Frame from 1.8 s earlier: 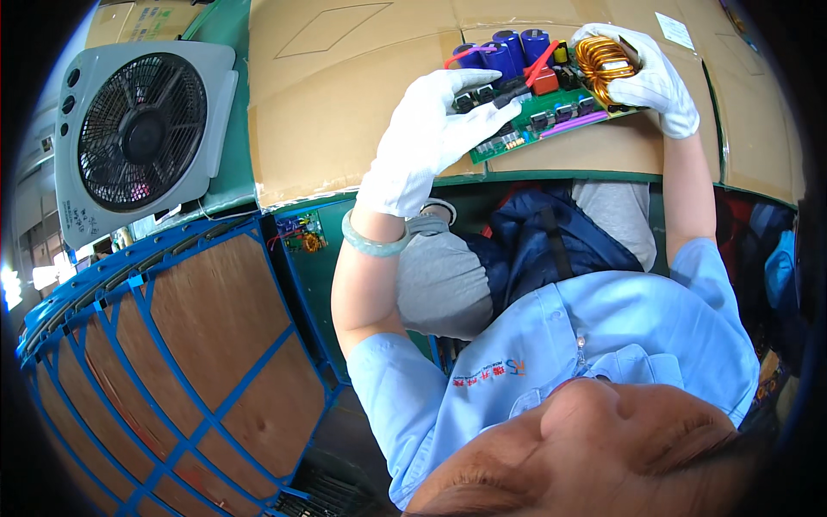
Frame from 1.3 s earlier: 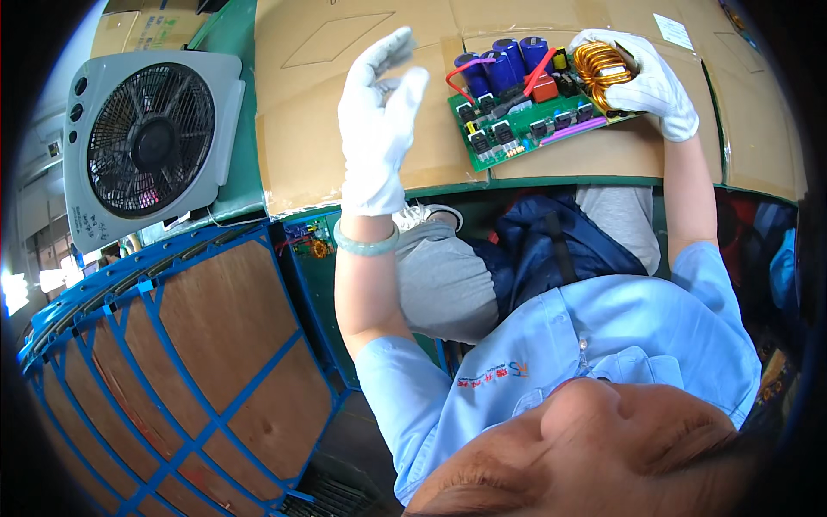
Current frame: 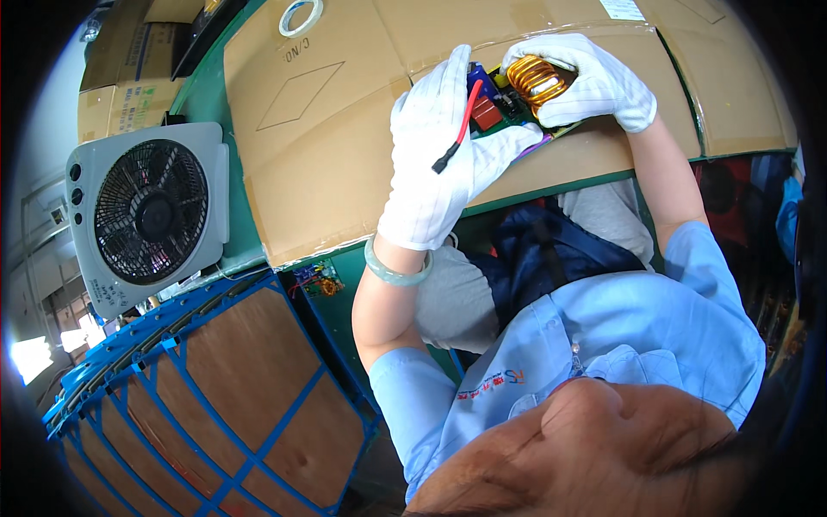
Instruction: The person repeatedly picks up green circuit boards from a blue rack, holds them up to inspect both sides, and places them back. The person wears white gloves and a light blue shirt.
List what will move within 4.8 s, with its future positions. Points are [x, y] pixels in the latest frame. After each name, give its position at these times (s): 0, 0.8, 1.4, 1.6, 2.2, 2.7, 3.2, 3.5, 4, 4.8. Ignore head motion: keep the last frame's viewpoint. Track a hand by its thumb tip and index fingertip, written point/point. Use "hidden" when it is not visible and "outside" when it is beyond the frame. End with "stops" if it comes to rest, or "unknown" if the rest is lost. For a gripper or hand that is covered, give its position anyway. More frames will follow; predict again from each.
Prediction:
green circuit board with copper coil and blue capacitors: [498, 114] [491, 132] [490, 127] [474, 116] [453, 143] [426, 146] [370, 179] [319, 193] [338, 309] [338, 305]
flat metal blade: [558, 63] [563, 63] [576, 75] [580, 80] [594, 93] [621, 83] hidden hidden hidden hidden
left hand: [529, 138]/[464, 56] [360, 135]/[338, 106] [323, 172]/[308, 166] [322, 171]/[309, 165] [529, 193]/[496, 141] [440, 200]/[430, 161] [364, 228]/[359, 204] [342, 240]/[328, 230] [368, 314]/[349, 316] [360, 306]/[346, 306]
right hand: [540, 120]/[513, 64] [539, 112]/[514, 60] [548, 104]/[520, 59] [527, 105]/[516, 55] [580, 97]/[568, 74] [583, 83]/[566, 75] [577, 78]/[566, 71] [584, 66]/[572, 57] [587, 50]/[577, 39] [621, 32]/[616, 23]

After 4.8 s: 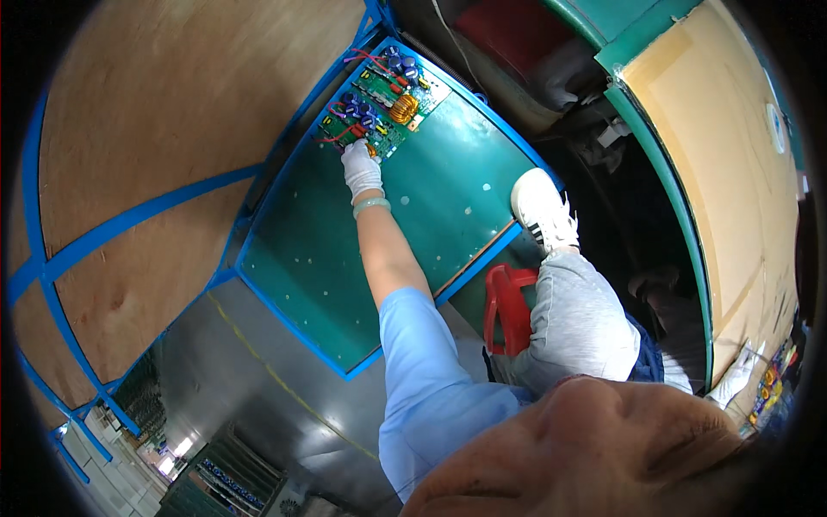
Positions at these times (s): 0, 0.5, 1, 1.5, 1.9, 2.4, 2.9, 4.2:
green circuit board with copper coil and blue capacitors: [360, 129] [362, 131] [465, 151] stops
green circuit board with copper coil and blue capacitors: hidden hidden hidden [777, 372] [777, 372] [778, 368] [782, 372] [759, 335]
left hand: [376, 159]/[365, 141] [372, 162]/[351, 145] [408, 131]/[405, 124] [755, 124]/[753, 100] [728, 202]/[730, 187] [694, 191]/[695, 180] [720, 216]/[717, 202] [740, 323]/[752, 322]
right hand: [749, 348]/[749, 340] [747, 346]/[749, 336] [748, 363]/[753, 350] [751, 374]/[752, 372] [766, 369]/[768, 372] [770, 362]/[773, 362] [757, 374]/[771, 371] [762, 305]/[764, 290]

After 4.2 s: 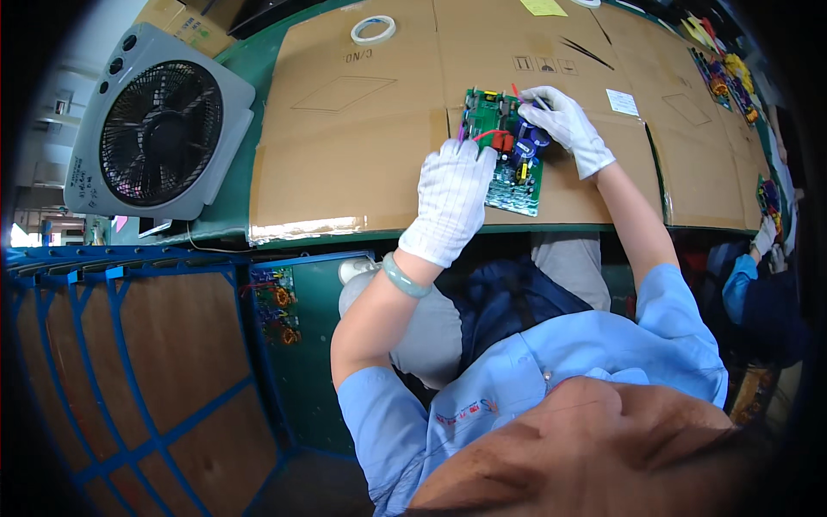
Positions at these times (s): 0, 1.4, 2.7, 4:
green circuit board with copper coil and blue capacitors: [501, 150] [492, 162] [485, 180] [512, 210]
flat metal blade: hidden [583, 132] [528, 88] [469, 152]
left hand: [476, 179]/[489, 155] [476, 209]/[489, 184] [453, 197]/[431, 147] [488, 212]/[456, 170]
right hand: [520, 112]/[523, 97] [567, 158]/[551, 156] [514, 98]/[498, 98] [484, 176]/[497, 162]

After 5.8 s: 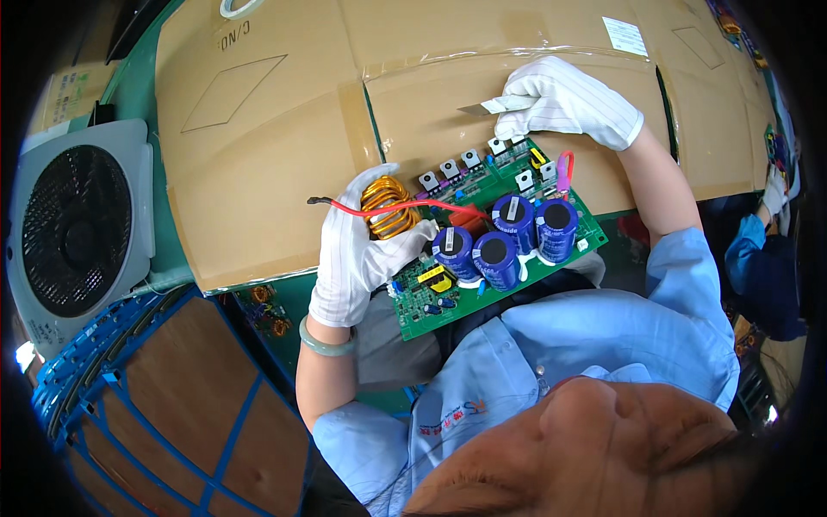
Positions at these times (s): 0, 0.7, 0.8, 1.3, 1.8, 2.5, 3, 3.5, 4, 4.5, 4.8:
green circuit board with copper coil and blue capacitors: [488, 233] [488, 235] [489, 234] [487, 236] [482, 246] [459, 226] [448, 217] [448, 222] [480, 208] [424, 174] [426, 175]
flat metal blade: [488, 107] [510, 98] [493, 105] [505, 116] [487, 176] [487, 126] [501, 103] [499, 126] [563, 21] hidden hidden
left hand: [431, 227]/[390, 173] [434, 231]/[390, 172] [433, 231]/[390, 173] [431, 233]/[390, 176] [424, 238]/[382, 177] [392, 203]/[366, 166] [391, 205]/[369, 163] [395, 210]/[374, 163] [411, 222]/[364, 174] [357, 196]/[341, 181] [347, 202]/[343, 197]
right hand: [503, 129]/[530, 108] [501, 130]/[512, 120] [500, 136]/[518, 124] [495, 154]/[508, 140] [514, 214]/[512, 189] [506, 176]/[497, 161] [534, 157]/[525, 132] [528, 181]/[530, 152] [532, 66]/[517, 51] [523, 117]/[514, 107] [526, 128]/[512, 108]

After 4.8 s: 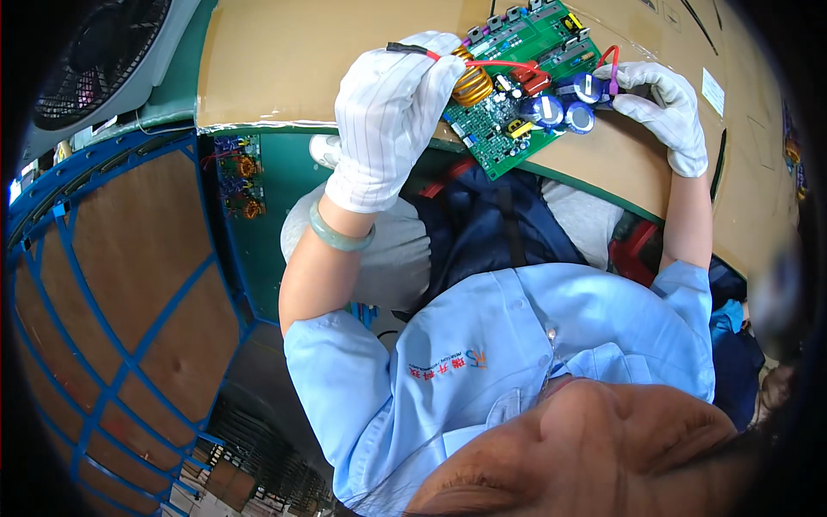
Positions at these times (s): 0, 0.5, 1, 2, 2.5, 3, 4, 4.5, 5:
green circuit board with copper coil and blue capacitors: [523, 85] [521, 90] [521, 89] [519, 91] [522, 91] [523, 91] [548, 84] [474, 47] [496, 45]
flat metal blade: hidden hidden hidden [660, 93] [657, 93] [657, 93] [713, 84] [662, 59] [667, 64]
left hand: [441, 66]/[438, 60] [451, 73]/[439, 65] [436, 62]/[434, 63] [446, 72]/[452, 59] [451, 77]/[455, 59] [450, 78]/[458, 64] [485, 89]/[487, 61] [430, 74]/[445, 52] [421, 62]/[448, 50]
right hand: [618, 102]/[615, 80] [621, 96]/[615, 79] [621, 94]/[617, 82] [627, 93]/[623, 83] [625, 92]/[620, 85] [621, 89]/[618, 83] [680, 59]/[661, 43] [632, 59]/[604, 38] [632, 57]/[613, 53]

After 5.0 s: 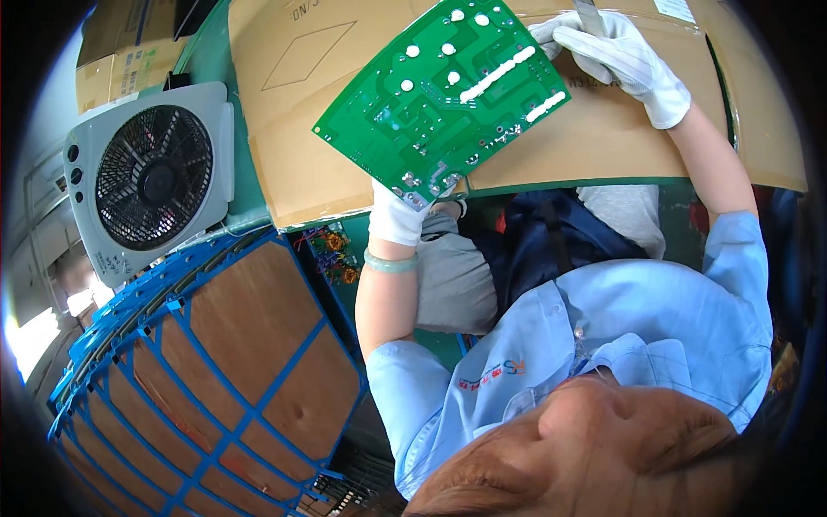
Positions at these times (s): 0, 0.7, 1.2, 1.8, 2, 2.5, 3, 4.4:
green circuit board with copper coil and blue capacitors: [446, 101] [452, 97] [450, 94] [452, 95] [450, 94] [450, 93] [443, 83] [444, 87]
flat metal blade: [589, 17] [592, 7] [587, 4] [580, 4] [580, 4] [574, 7] [466, 154] [476, 163]
left hand: [403, 142]/[426, 115] [418, 153]/[425, 125] [391, 126]/[423, 107] [399, 128]/[432, 108] [399, 131]/[432, 113] [402, 129]/[431, 115] [440, 142]/[434, 116] [447, 153]/[439, 121]
right hand: [554, 37]/[541, 42] [568, 37]/[543, 48] [564, 30]/[542, 38] [560, 29]/[542, 30] [559, 30]/[539, 30] [557, 31]/[537, 26] [508, 163]/[503, 131] [499, 178]/[501, 148]

